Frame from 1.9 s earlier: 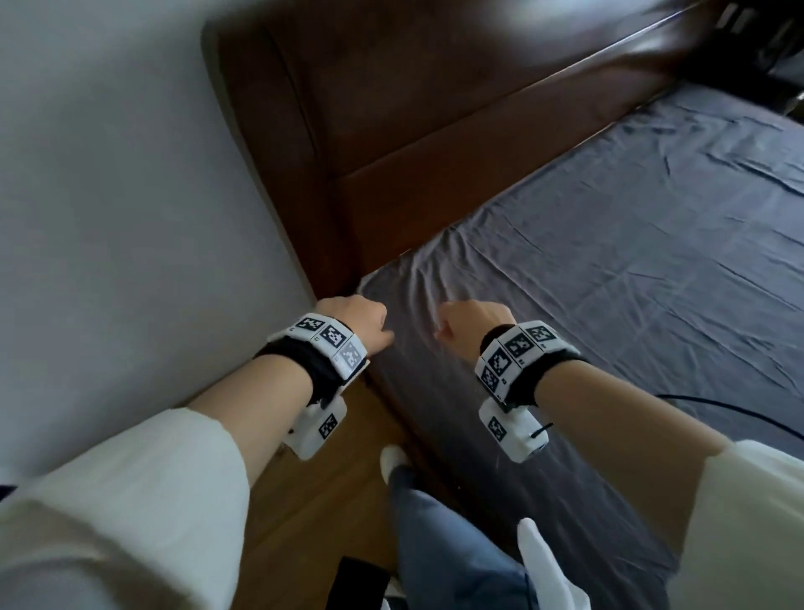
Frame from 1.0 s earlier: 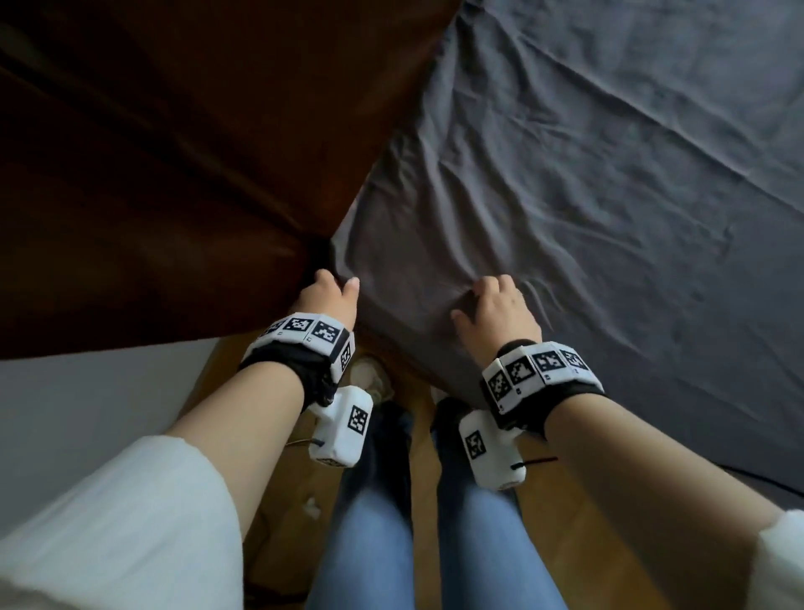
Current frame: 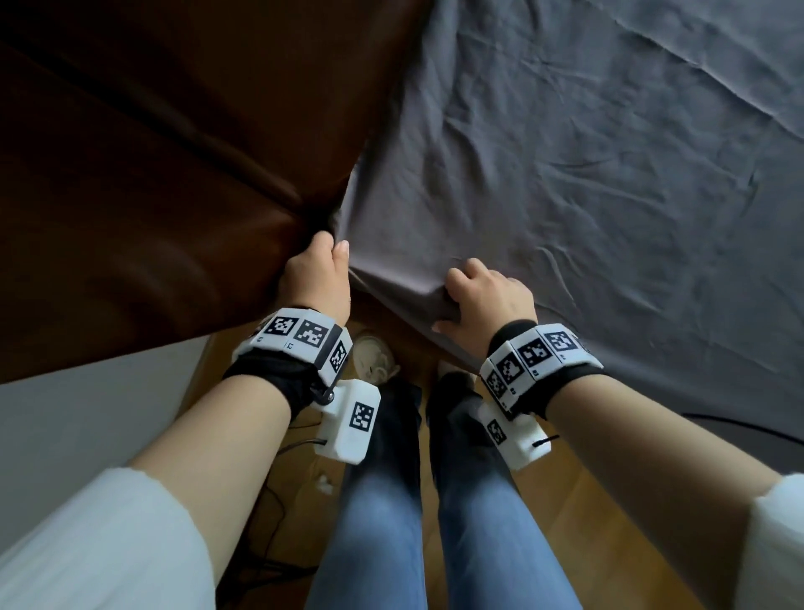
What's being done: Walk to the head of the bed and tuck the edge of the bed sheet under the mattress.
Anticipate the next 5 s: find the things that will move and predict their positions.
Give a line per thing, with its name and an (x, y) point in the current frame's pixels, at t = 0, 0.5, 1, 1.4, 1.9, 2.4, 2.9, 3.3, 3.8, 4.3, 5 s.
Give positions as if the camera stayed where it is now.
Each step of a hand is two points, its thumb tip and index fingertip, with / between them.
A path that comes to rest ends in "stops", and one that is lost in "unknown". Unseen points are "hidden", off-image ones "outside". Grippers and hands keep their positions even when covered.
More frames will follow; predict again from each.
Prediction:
gray bed sheet: (597, 189) (587, 157) (591, 165) (589, 154) (567, 135) (615, 68) (570, 47) (605, 128) (634, 258) (580, 283) (564, 278)
left hand: (346, 232)/(340, 260) (320, 246)/(318, 273) (384, 273)/(345, 219) (369, 263)/(326, 215) (359, 271)/(345, 226) (364, 263)/(347, 262) (340, 233)/(328, 257) (346, 238)/(339, 261) (407, 318)/(391, 310) (420, 350)/(398, 318) (447, 372)/(455, 320)
right hand: (433, 319)/(451, 287) (415, 301)/(423, 299) (418, 301)/(430, 298) (413, 278)/(409, 243) (349, 241)/(334, 186) (377, 168)/(364, 112) (403, 135)/(386, 74) (442, 244)/(423, 223) (512, 410)/(500, 393) (489, 390)/(494, 352) (491, 407)/(515, 351)

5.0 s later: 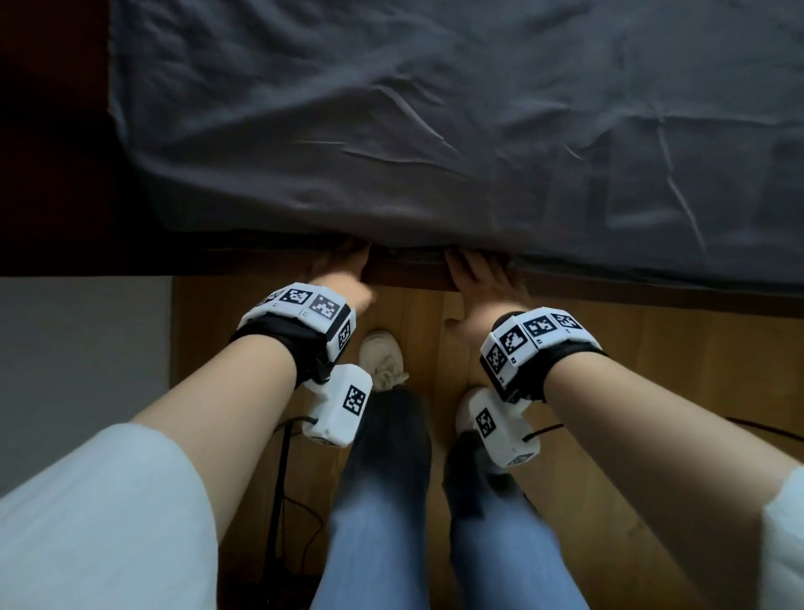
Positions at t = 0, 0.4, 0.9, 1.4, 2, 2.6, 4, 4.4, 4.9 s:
gray bed sheet: (465, 126) (474, 137) (499, 132) (619, 120) (683, 155) (687, 155) (798, 135) outside outside
left hand: (372, 291)/(366, 231) (434, 301)/(436, 239) (490, 324)/(503, 259) (609, 320)/(626, 262) (706, 344)/(691, 274) (795, 346)/(785, 281) outside outside unknown
right hand: (444, 318)/(449, 242) (553, 323)/(562, 255) (520, 326)/(519, 254) (684, 325)/(682, 260) (797, 337)/(788, 266) outside outside outside unknown

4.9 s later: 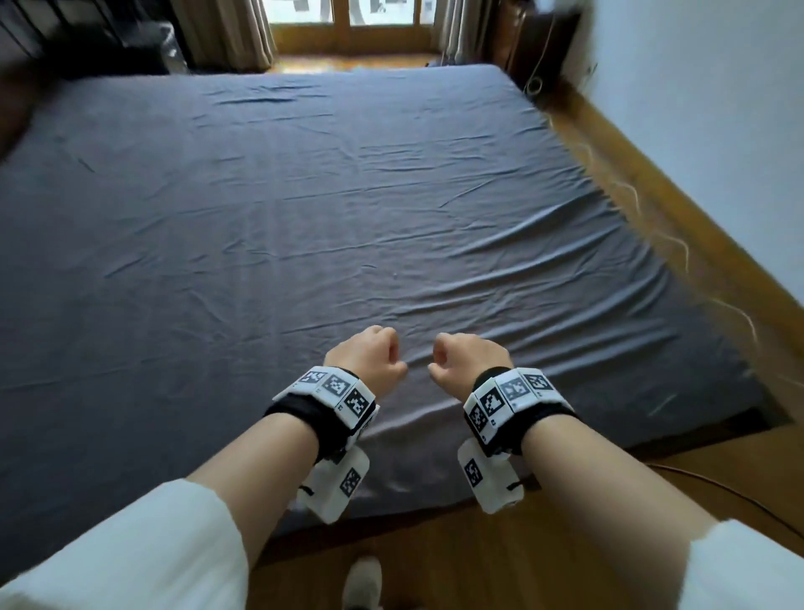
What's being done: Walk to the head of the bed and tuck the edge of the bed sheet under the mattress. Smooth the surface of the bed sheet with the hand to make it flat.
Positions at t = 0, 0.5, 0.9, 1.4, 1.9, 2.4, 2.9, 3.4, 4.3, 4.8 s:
gray bed sheet: (327, 252) (327, 252) (327, 252) (327, 252) (590, 305) (686, 290) (680, 288) (703, 284) (659, 259) (648, 249)
left hand: (402, 359)/(397, 356) (533, 292)/(525, 292) (627, 344)/(619, 343) (453, 392)/(442, 379) (522, 389)/(496, 373) (632, 393)/(615, 382) (685, 369)/(642, 364) (710, 336)/(683, 352) (694, 325)/(674, 333) (699, 314)/(678, 323)
right hand: (430, 360)/(435, 357) (557, 304)/(558, 301) (662, 361)/(656, 357) (503, 404)/(486, 379) (636, 360)/(641, 339) (697, 367)/(693, 343) (714, 358)/(698, 333) (731, 344)/(700, 329) (650, 266)/(628, 258) (688, 310)/(670, 315)

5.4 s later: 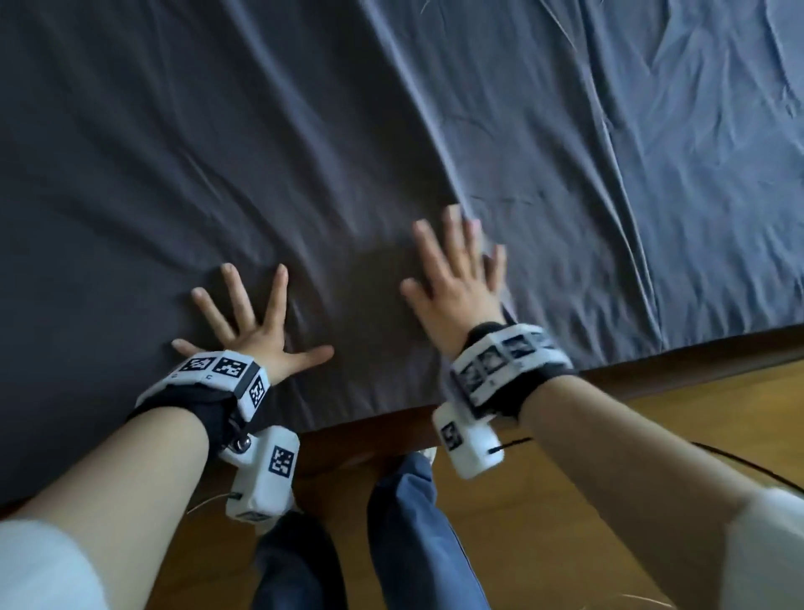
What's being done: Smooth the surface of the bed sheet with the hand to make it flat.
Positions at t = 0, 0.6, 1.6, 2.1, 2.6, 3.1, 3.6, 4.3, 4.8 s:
gray bed sheet: (371, 189) (443, 166) (553, 137) (633, 134) (654, 122) outside outside outside outside
left hand: (344, 350)/(280, 263) (346, 354)/(286, 265) (371, 317)/(332, 263) (542, 300)/(492, 253) (558, 304)/(501, 249) (667, 263)/(618, 228) (796, 290)/(746, 254) (776, 297)/(769, 312) outside/(780, 242)
right hand: (405, 282)/(418, 222) (456, 293)/(461, 228) (660, 238)/(665, 247) (711, 240)/(722, 239) (763, 229)/(764, 237) (757, 272)/(739, 217) outside outside outside

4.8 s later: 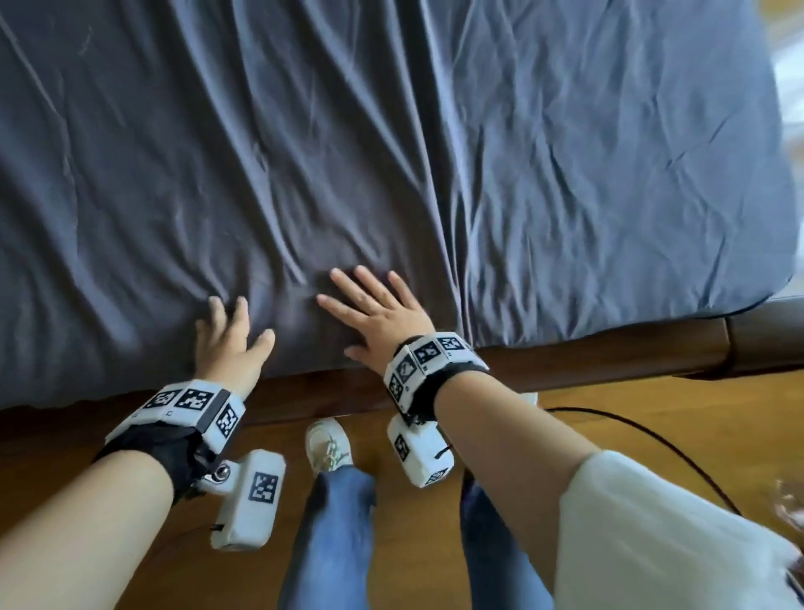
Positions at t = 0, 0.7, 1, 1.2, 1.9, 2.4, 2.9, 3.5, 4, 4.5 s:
gray bed sheet: (383, 176) (525, 123) (545, 128) (539, 140) (461, 138) (406, 126) (457, 124) (575, 86) (571, 88) (553, 22)
left hand: (268, 326)/(241, 292) (502, 271)/(445, 233) (555, 255)/(498, 227) (569, 256)/(518, 218) (405, 281)/(365, 228) (307, 243)/(290, 206) (486, 212)/(444, 175) (679, 214)/(631, 176) (618, 194)/(545, 195) (680, 132)/(624, 147)
right hand: (349, 346)/(323, 288) (770, 250)/(771, 258) (803, 255)/(795, 269) (803, 261)/(793, 271) (712, 269)/(753, 229) (400, 253)/(380, 204) (673, 211)/(708, 165) (767, 210)/(757, 146) (639, 226)/(590, 196) outside

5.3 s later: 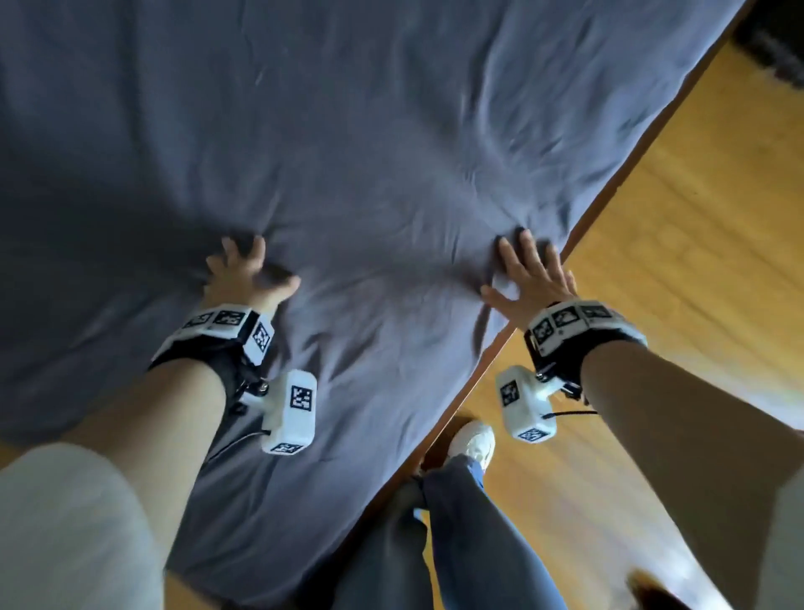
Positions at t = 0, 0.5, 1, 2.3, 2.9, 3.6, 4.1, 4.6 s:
gray bed sheet: (314, 201) (311, 152) (414, 96) outside outside outside outside outside
left hand: (287, 279)/(252, 237) (222, 247)/(227, 244) (330, 234)/(273, 226) outside/(509, 1) (590, 16)/(546, 8) outside outside outside
right hand: (476, 289)/(496, 239) (301, 250)/(284, 191) (528, 119)/(529, 71) (571, 9)/outside outside outside outside outside

